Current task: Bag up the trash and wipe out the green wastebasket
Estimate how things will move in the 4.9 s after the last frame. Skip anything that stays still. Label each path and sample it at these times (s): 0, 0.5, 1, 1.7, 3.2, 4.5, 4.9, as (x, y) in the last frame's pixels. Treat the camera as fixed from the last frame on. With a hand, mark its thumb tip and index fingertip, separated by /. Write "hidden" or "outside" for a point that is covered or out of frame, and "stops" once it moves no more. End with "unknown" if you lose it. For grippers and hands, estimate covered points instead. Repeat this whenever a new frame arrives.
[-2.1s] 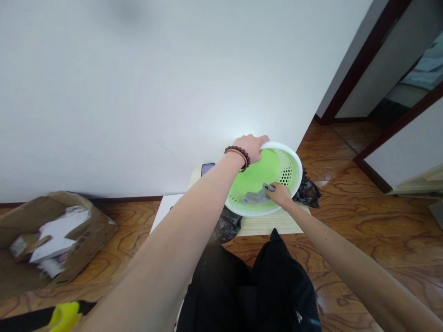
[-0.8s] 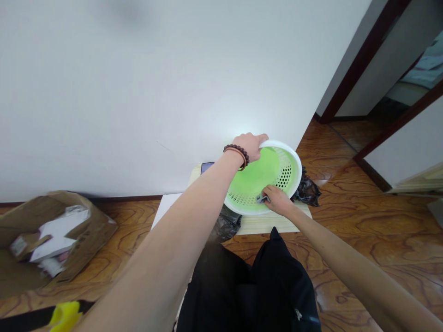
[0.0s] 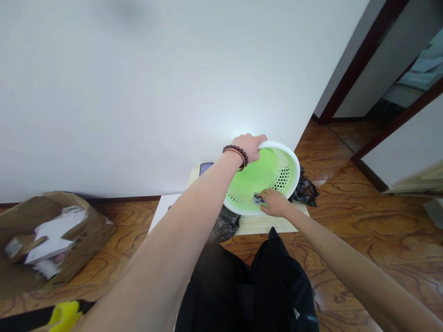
small gray wiping cloth: (259, 198) (256, 196) (253, 196) (250, 199) (256, 194) (251, 197) (249, 198)
right hand: (262, 204)/(259, 197) (256, 197)/(261, 196) (257, 201)/(253, 202) (251, 201)/(253, 199) (260, 195)/(257, 195) (254, 200)/(255, 198) (254, 201)/(248, 200)

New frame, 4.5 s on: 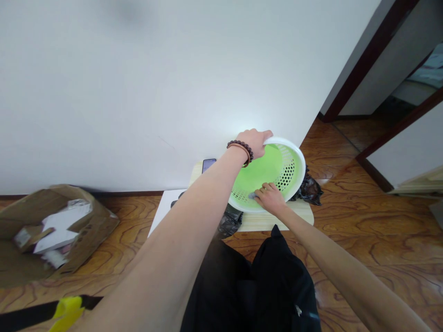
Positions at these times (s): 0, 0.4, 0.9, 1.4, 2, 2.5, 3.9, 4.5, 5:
small gray wiping cloth: (253, 196) (252, 196) (271, 186) (247, 199) (259, 194) (269, 180) (253, 194) stops
left hand: (265, 147)/(268, 140) (264, 147)/(267, 140) (264, 147)/(268, 140) (262, 148)/(267, 141) (265, 148)/(271, 141) (263, 150)/(266, 144) (260, 150)/(262, 145) stops
right hand: (256, 198)/(258, 196) (256, 200)/(250, 198) (273, 187)/(272, 186) (251, 201)/(246, 197) (263, 197)/(259, 196) (270, 184)/(267, 183) (255, 197)/(252, 193) (255, 198)/(252, 196) (259, 200)/(254, 199)

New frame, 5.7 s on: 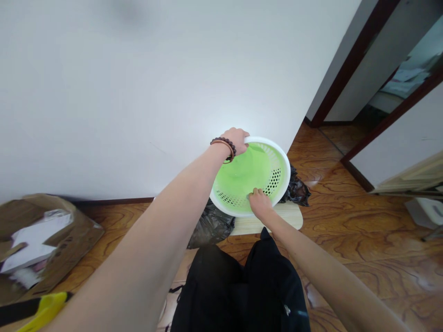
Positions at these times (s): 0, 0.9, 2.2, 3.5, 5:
small gray wiping cloth: (249, 196) (254, 182) (244, 195) (237, 199) (242, 200)
left hand: (248, 146)/(246, 145) (245, 147)/(245, 144) (245, 149)/(246, 147) (245, 149)/(246, 147) (260, 152)/(254, 147)
right hand: (254, 198)/(252, 198) (259, 184)/(256, 182) (250, 197)/(244, 194) (240, 201)/(237, 198) (248, 203)/(242, 201)

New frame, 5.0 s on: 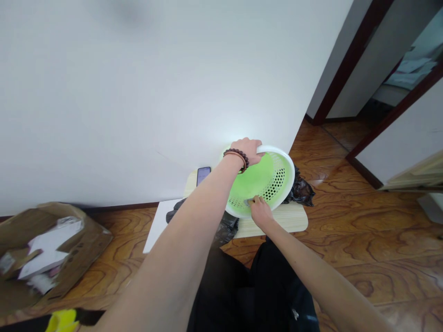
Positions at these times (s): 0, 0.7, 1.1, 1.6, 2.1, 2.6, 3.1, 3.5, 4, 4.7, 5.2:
small gray wiping cloth: (248, 202) (245, 202) (246, 199) (247, 201) (264, 186) (242, 204) (240, 204) (255, 201) (238, 204) (240, 205) (268, 188)
left hand: (265, 154)/(259, 149) (261, 153)/(253, 150) (259, 153)/(253, 153) (259, 153)/(254, 153) (258, 153)/(253, 153) (256, 154)/(252, 152) (258, 153)/(253, 153) (256, 154)/(251, 151) (257, 153)/(251, 152) (264, 157)/(256, 154) (265, 159)/(255, 156)
right hand: (254, 205)/(248, 203) (249, 203)/(248, 202) (249, 201)/(249, 200) (249, 202)/(249, 199) (268, 186)/(268, 187) (245, 204)/(242, 202) (245, 206)/(241, 204) (259, 203)/(257, 206) (245, 207)/(239, 205) (245, 207)/(238, 202) (269, 191)/(268, 191)

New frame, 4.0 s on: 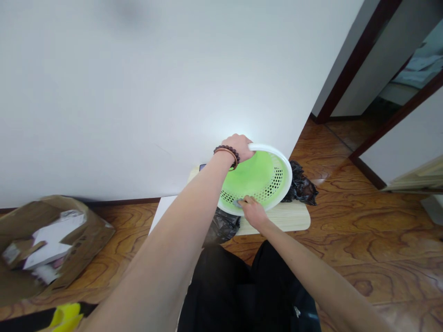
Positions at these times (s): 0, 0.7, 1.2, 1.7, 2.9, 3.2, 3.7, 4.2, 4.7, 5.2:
small gray wiping cloth: (237, 202) (239, 203) (269, 187) (266, 185) (238, 199) (254, 183) (246, 199) (260, 190) (252, 188) (253, 189)
left hand: (257, 151)/(251, 150) (265, 155)/(256, 152) (265, 158)/(255, 154) (264, 151)/(255, 148) (261, 150)/(255, 147) (263, 151)/(256, 149) (264, 155)/(258, 150) stops
right hand: (245, 206)/(238, 204) (244, 205)/(237, 200) (270, 190)/(268, 190) (269, 189)/(266, 189) (244, 202)/(238, 199) (259, 186)/(257, 186) (249, 202)/(244, 198) (263, 191)/(260, 190) (260, 192)/(253, 188) (269, 185)/(268, 185)

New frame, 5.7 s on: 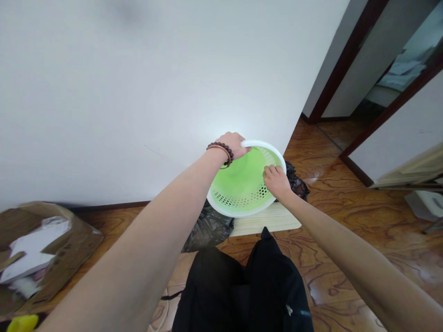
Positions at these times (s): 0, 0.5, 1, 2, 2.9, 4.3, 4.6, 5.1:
small gray wiping cloth: (250, 191) (251, 193) (261, 181) (233, 198) (252, 192) (234, 201) (236, 201) (239, 198)
right hand: (267, 178)/(265, 178) (256, 194)/(254, 194) (263, 183)/(262, 183) (239, 200)/(234, 199) (255, 194)/(254, 195) (240, 204)/(233, 201) (243, 203)/(235, 201) (245, 201)/(239, 197)

